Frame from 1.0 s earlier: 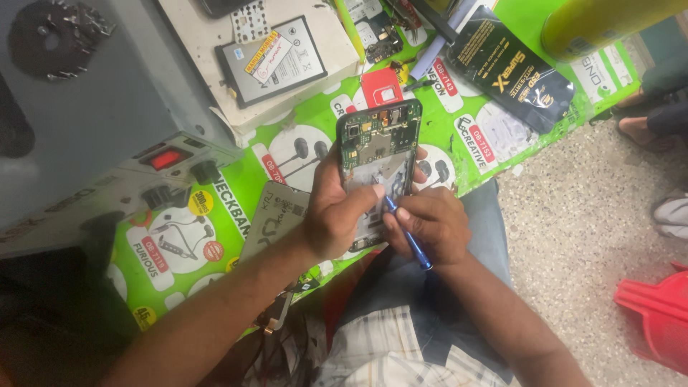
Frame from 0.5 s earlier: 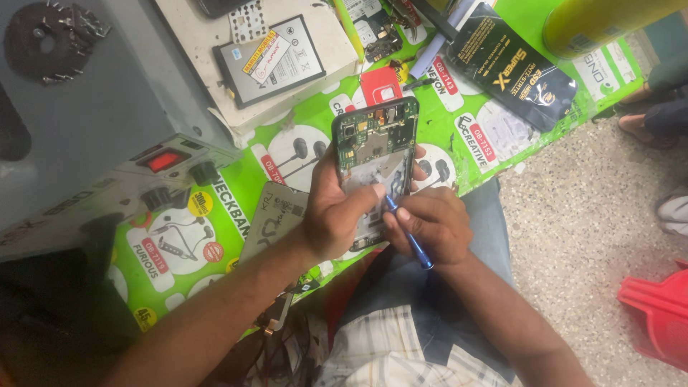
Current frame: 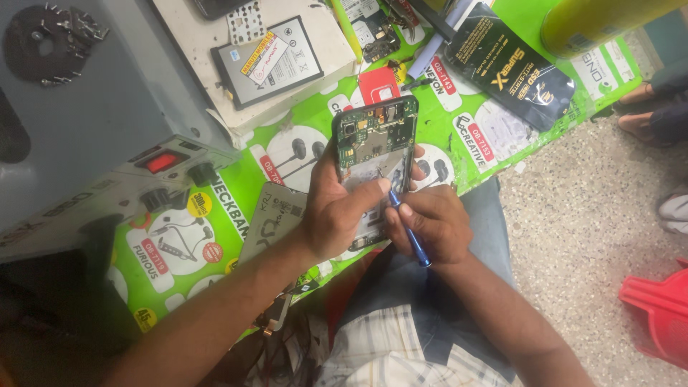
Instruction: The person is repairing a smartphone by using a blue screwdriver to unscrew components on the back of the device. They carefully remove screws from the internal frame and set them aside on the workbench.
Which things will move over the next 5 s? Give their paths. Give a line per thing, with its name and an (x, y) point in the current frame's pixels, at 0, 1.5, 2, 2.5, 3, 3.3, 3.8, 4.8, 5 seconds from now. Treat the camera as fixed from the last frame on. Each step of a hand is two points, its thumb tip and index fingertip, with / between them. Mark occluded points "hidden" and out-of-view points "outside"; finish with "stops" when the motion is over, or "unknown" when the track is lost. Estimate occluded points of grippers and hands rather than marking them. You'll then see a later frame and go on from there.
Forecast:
opened smartphone with exposed circuit board: (375, 172) (388, 192) (384, 177) (373, 150) (372, 157) stops
blue screwdriver: (406, 225) (426, 186) (472, 181) (473, 185) (464, 189) (461, 190) (463, 198) (412, 209) (408, 210)
left hand: (380, 181)/(398, 130) (383, 223)/(399, 133) (368, 206)/(405, 123) (377, 152)/(398, 127) (377, 155)/(380, 130) (379, 165)/(385, 141) (368, 168)/(380, 128) (384, 172)/(399, 137) (378, 175)/(401, 137)
right hand: (389, 203)/(404, 206) (392, 184)/(404, 175) (470, 184)/(457, 176) (482, 184)/(461, 165) (466, 189)/(444, 172) (461, 189)/(442, 172) (464, 196)/(458, 173) (394, 201)/(395, 191) (392, 204)/(390, 192)

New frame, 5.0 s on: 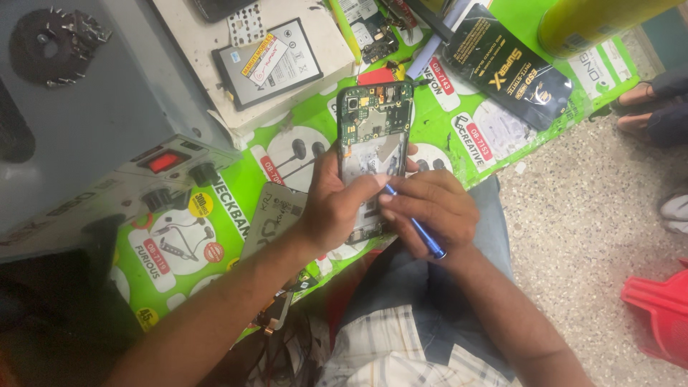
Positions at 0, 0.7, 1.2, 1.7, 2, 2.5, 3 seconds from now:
blue screwdriver: (407, 212) (420, 206) (410, 215) (413, 235) (407, 244) (404, 241) (407, 234)
left hand: (377, 177)/(399, 140) (342, 149)/(405, 147) (327, 144)/(398, 145) (308, 133)/(392, 138) (308, 131)/(392, 140) stops
right hand: (392, 207)/(390, 195) (390, 201)/(395, 195) (387, 212)/(388, 204) (397, 236)/(388, 227) (393, 247)/(384, 248) (384, 244)/(377, 242) (389, 241)/(380, 238)

